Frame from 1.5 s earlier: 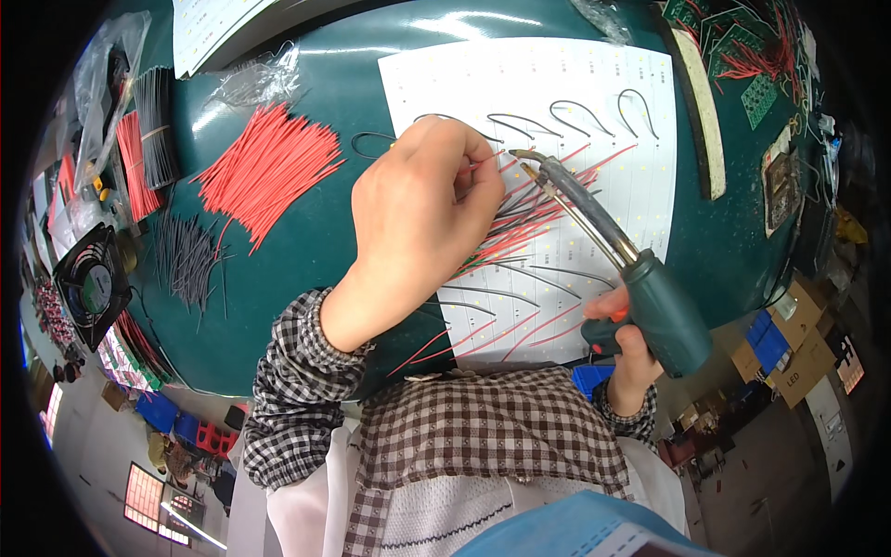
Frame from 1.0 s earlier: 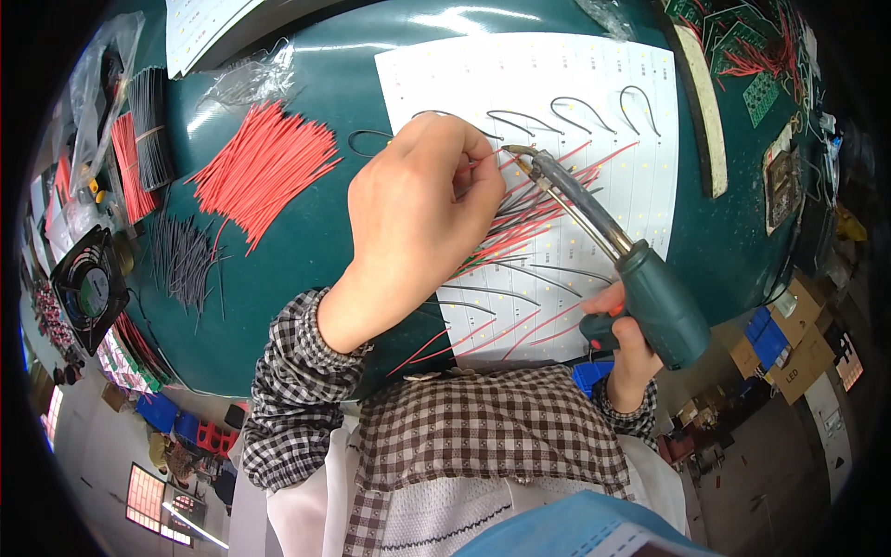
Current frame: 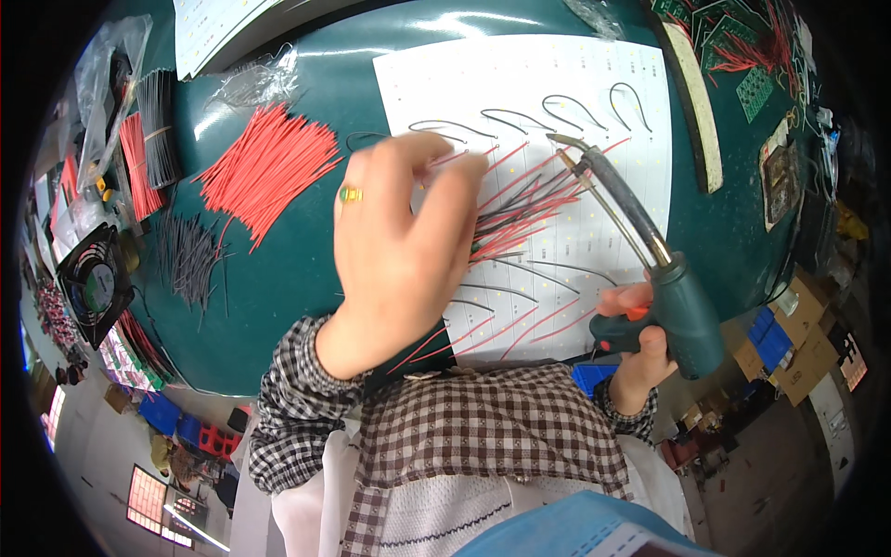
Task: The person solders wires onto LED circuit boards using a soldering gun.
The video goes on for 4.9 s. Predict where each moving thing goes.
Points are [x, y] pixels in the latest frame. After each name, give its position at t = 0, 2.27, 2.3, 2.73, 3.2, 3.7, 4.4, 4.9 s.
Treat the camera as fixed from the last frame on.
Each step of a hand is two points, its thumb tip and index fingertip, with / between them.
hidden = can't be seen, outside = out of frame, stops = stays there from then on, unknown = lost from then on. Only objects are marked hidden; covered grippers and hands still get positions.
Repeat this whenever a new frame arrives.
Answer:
green soldering gun: [674, 295] [670, 281] [670, 281] [674, 288] [690, 290] [683, 287] [668, 276] [677, 284]
short red wire: [501, 160] [518, 155] stops
left hand: [461, 175]/[458, 181] [523, 158]/[518, 150] [523, 158]/[518, 151] [524, 159]/[519, 151] [534, 158]/[531, 153] [520, 160]/[514, 150] [520, 149]/[515, 148] [521, 152]/[516, 149]
right hand: [647, 333]/[641, 267] [642, 314]/[633, 282] [644, 315]/[634, 281] [637, 320]/[637, 269] [668, 326]/[658, 266] [666, 324]/[653, 260] [641, 311]/[631, 271] [648, 316]/[639, 270]

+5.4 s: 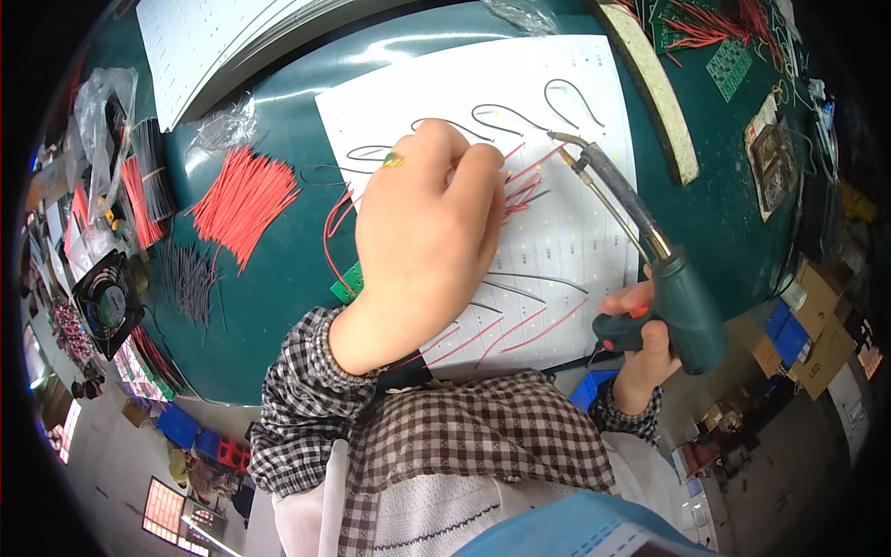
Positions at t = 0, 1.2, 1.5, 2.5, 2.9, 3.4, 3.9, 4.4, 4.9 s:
green soldering gun: [677, 291] [688, 296] [674, 288] [676, 290] [682, 289] [709, 302] [720, 304] [689, 295] [684, 286]
short red wire: [536, 164] [536, 164] [536, 164] [536, 164] [536, 164] [549, 163] [605, 180] [565, 147] [565, 148]
left hand: [492, 185]/[485, 178] [515, 161]/[511, 157] [520, 162]/[512, 157] unknown
right hand: [648, 328]/[643, 266] [664, 332]/[663, 261] [644, 321]/[641, 275] [644, 320]/[640, 274] [653, 323]/[649, 270] [688, 330]/[679, 267] [705, 333]/[692, 268] [663, 321]/[664, 267] [653, 312]/[659, 261]

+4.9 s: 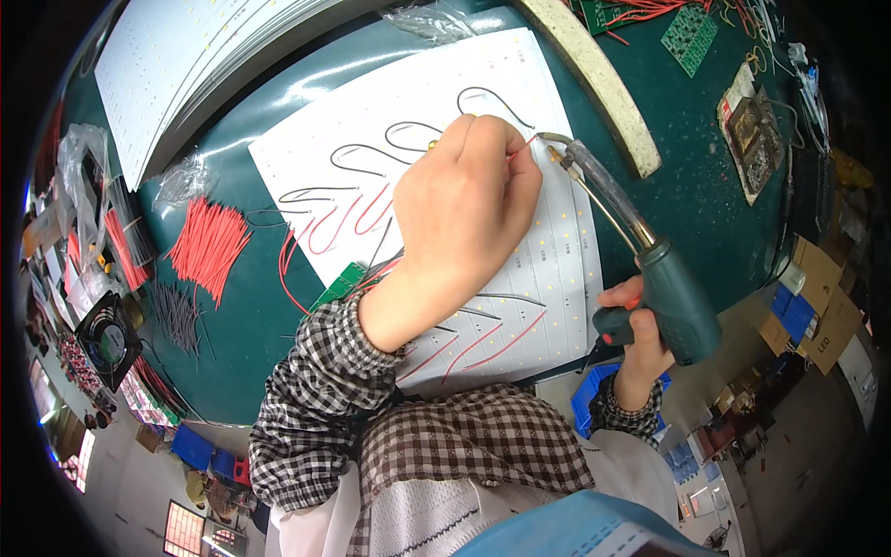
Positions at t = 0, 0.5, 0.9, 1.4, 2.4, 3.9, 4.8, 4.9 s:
green soldering gun: [667, 281] [666, 287] [680, 288] [699, 291] [717, 289] [710, 320] [705, 316] [703, 316]
green circuit board with wires: [351, 280] [351, 280] [351, 280] [351, 280] [351, 280] [351, 280] [357, 265] [367, 252]
short red wire: [519, 150] [519, 151] [518, 151] [514, 156] [502, 170] stops
right hand: [633, 312]/[640, 256] [629, 315]/[637, 258] [659, 321]/[653, 257] [678, 322]/[670, 258] [708, 335]/[682, 256] [697, 365]/[675, 267] [686, 364]/[666, 269] [684, 368]/[665, 270]

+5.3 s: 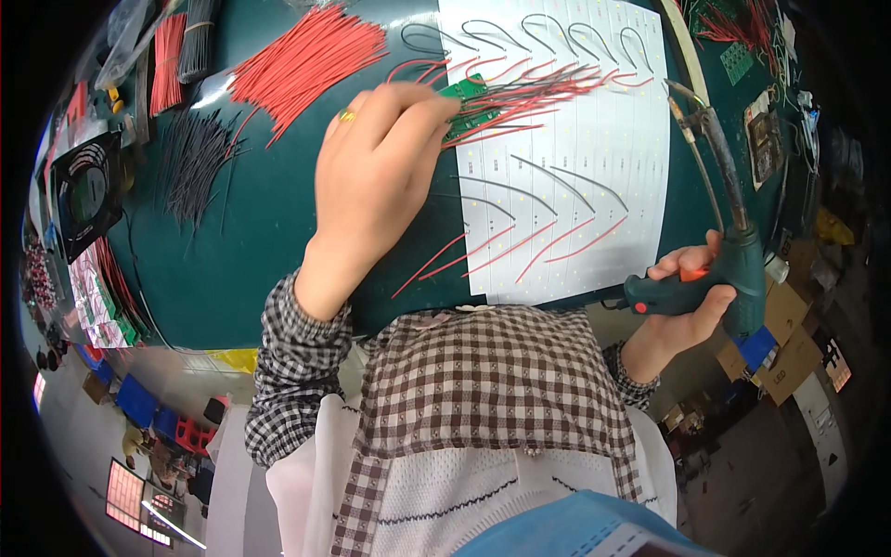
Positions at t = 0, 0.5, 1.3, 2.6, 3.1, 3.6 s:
green soldering gun: [739, 262] [698, 304] [672, 315] [599, 319] [602, 328] [599, 319]
short black wire: [443, 226] [447, 214] [484, 220] [472, 212] [471, 214] hidden
left hand: [435, 133]/[445, 119] [426, 207]/[433, 193] [473, 213]/[472, 203] stops
right hand: [732, 302]/[708, 230] [685, 340]/[670, 273] [661, 350]/[646, 285] [569, 350]/[562, 323] stops

